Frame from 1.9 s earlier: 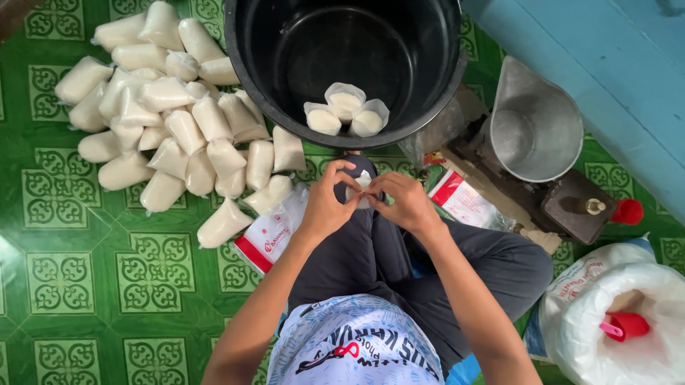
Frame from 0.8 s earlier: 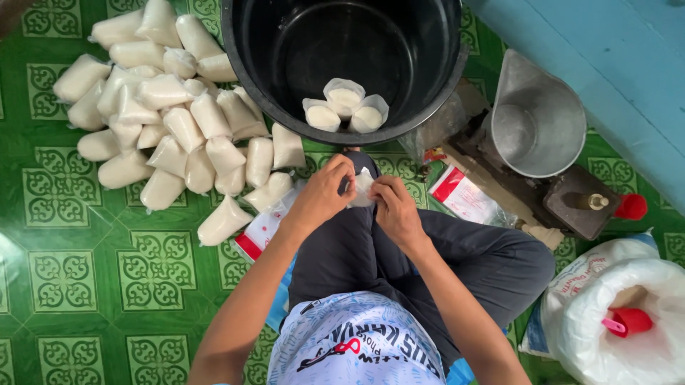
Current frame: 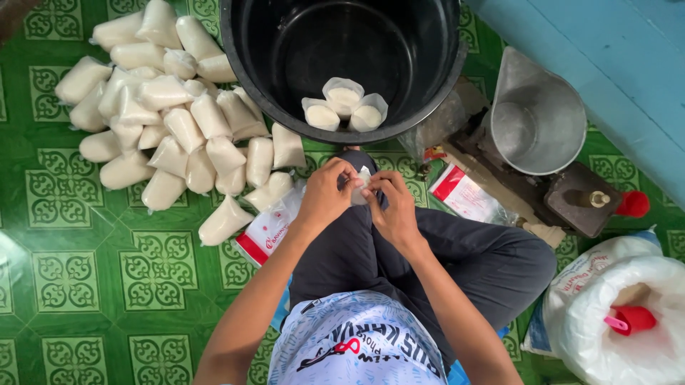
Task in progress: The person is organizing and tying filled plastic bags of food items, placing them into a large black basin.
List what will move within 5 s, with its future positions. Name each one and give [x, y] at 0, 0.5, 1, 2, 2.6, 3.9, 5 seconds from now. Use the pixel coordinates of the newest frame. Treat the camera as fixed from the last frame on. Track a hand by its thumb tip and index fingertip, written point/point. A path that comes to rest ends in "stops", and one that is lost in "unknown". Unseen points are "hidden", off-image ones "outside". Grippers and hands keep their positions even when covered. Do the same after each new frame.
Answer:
tied plastic bag of sugar: [361, 188] [360, 188] [368, 191] [363, 186] [355, 185] [185, 125] [182, 118]
left hand: [364, 181]/[352, 182] [362, 176]/[351, 181] [366, 188]/[360, 180] [360, 178]/[354, 177] [260, 222]/[250, 218] [298, 285]/[276, 286] [292, 292]/[267, 291]
right hand: [362, 189]/[369, 192] [364, 191]/[367, 196] [349, 211]/[372, 170] [351, 199]/[364, 165] [342, 200]/[359, 161] [181, 143]/[188, 112] [220, 184]/[213, 163]

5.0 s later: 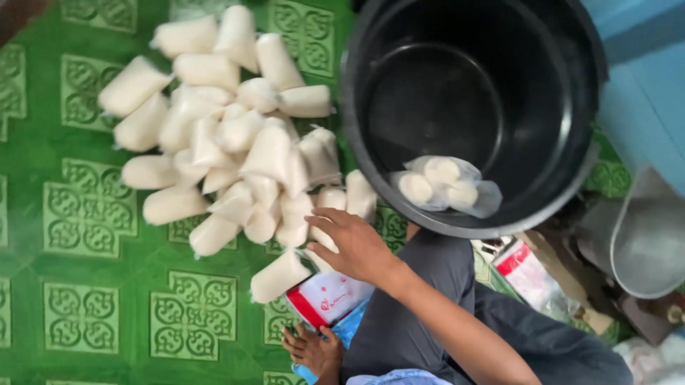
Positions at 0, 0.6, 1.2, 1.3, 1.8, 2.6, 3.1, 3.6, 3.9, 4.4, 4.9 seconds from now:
clear plastic bag of sugar: [444, 172] [451, 175] [449, 171] [467, 163] outside outside [585, 353] [558, 360] [552, 381] outside outside
left hand: [324, 328]/[298, 324] [312, 325]/[289, 321] [311, 321]/[287, 316] [313, 320]/[289, 314] [305, 311]/[284, 309] outside/[616, 363] outside/[611, 357] outside/[568, 343] outside/[571, 382] outside outside
right hand: [314, 247]/[308, 218] [454, 200]/[469, 158] [478, 172]/[468, 169] [501, 167]/[491, 161] outside outside outside/[531, 358] outside/[553, 374] outside outside outside

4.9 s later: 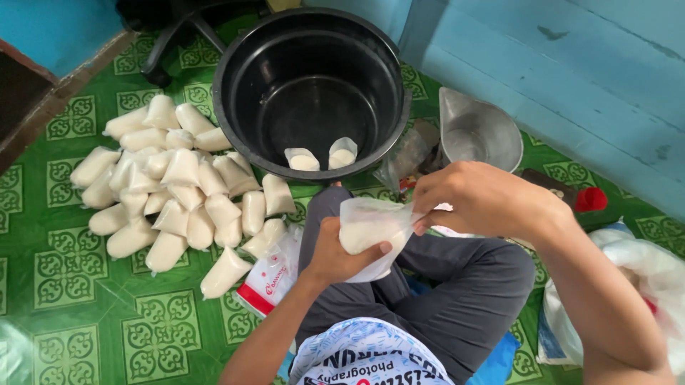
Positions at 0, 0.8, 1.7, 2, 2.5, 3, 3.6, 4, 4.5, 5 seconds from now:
clear plastic bag of sugar: [372, 235] [366, 255] [383, 274] [385, 232] [384, 235] [371, 252] [368, 245] [366, 245] [369, 274] [363, 280]
left hand: [389, 248]/[378, 237] [388, 268]/[372, 258] [394, 293]/[391, 271] [405, 236]/[384, 234] [391, 288]/[370, 214] [390, 291]/[384, 222] [393, 268]/[380, 227] [391, 260]/[373, 235] [382, 292]/[367, 266] [377, 299]/[361, 272]
right hand: [421, 225]/[421, 224] [365, 223]/[405, 231] [430, 270]/[429, 232] [445, 249]/[422, 218] [400, 213]/[363, 207] [349, 221]/[327, 213] [388, 239]/[390, 219] [373, 214]/[386, 195] [373, 244]/[408, 248] [376, 263]/[411, 250]

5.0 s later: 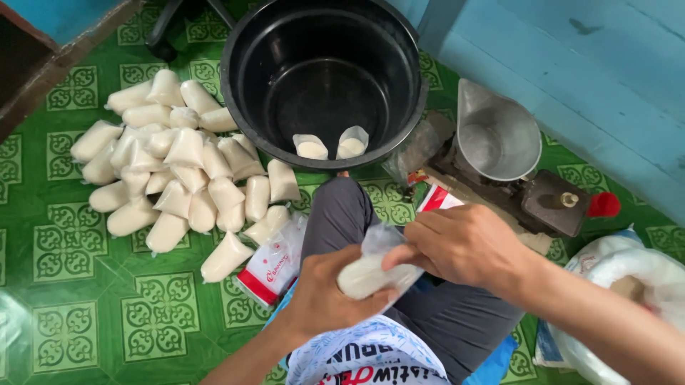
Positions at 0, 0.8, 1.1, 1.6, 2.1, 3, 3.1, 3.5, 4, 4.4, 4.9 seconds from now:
clear plastic bag of sugar: [372, 273] [339, 205] [343, 196] [340, 195] [345, 202] [347, 200] [345, 202] [353, 202] [355, 204] [355, 207] [355, 211]
left hand: [385, 293]/[371, 265] [355, 216]/[345, 184] [333, 190]/[328, 187] [332, 181]/[326, 165] [349, 208]/[341, 175] [341, 205]/[333, 190] [341, 204]/[334, 191] [339, 201]/[335, 196] stops
right hand: [388, 256]/[426, 246] [356, 199]/[354, 196] [354, 189]/[354, 180] [359, 181]/[359, 181] [351, 184]/[363, 188] [350, 203]/[359, 181] [354, 201]/[360, 184] [368, 209]/[372, 184] [364, 196]/[372, 196] [364, 198]/[374, 196] [358, 212]/[370, 178]

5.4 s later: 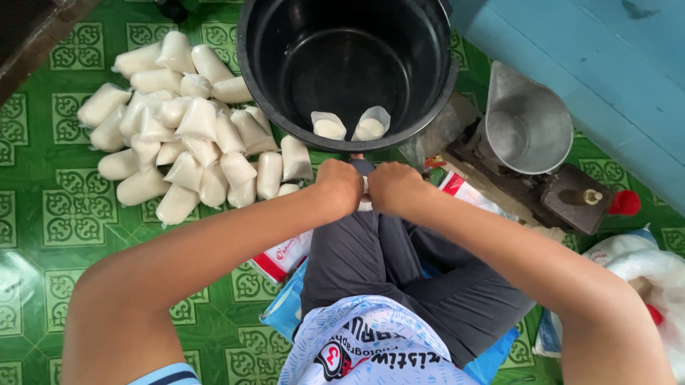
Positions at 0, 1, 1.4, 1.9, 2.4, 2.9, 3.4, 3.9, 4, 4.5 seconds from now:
clear plastic bag of sugar: [365, 200] [370, 206] [375, 216] [381, 236] [385, 227] [382, 236] [373, 205] [364, 201] [365, 201] [371, 202]
left hand: [351, 193]/[347, 191] [353, 202]/[349, 200] [358, 206]/[357, 210] [358, 226]/[354, 235] [362, 231]/[355, 242] [383, 231]/[362, 247] [371, 195]/[366, 222] [365, 198]/[361, 222] stops
right hand: [378, 200]/[386, 191] [382, 196]/[388, 202] [391, 204]/[396, 209] [396, 228]/[401, 232] [409, 232]/[419, 237] [399, 235]/[423, 246] [383, 194]/[397, 219] [376, 196]/[385, 219] [376, 196]/[384, 219] [383, 201]/[382, 218]

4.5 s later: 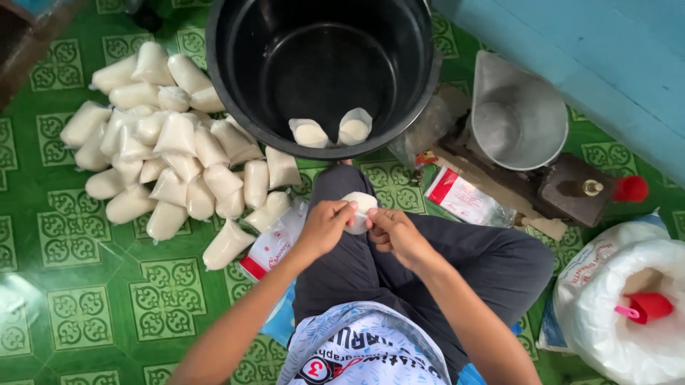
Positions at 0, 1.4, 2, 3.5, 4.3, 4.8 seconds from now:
clear plastic bag of sugar: [359, 211] outside [393, 267] [391, 217] [487, 321] [354, 199]
left hand: [354, 209]/[348, 229] outside [362, 246]/[342, 242] [383, 215]/[379, 221] [435, 318]/[391, 296] [336, 203]/[320, 216]
right hand: [370, 209]/[370, 227] [449, 272]/[451, 282] [432, 227]/[443, 229] [409, 209]/[417, 225] [394, 255]/[391, 257] [368, 204]/[386, 208]

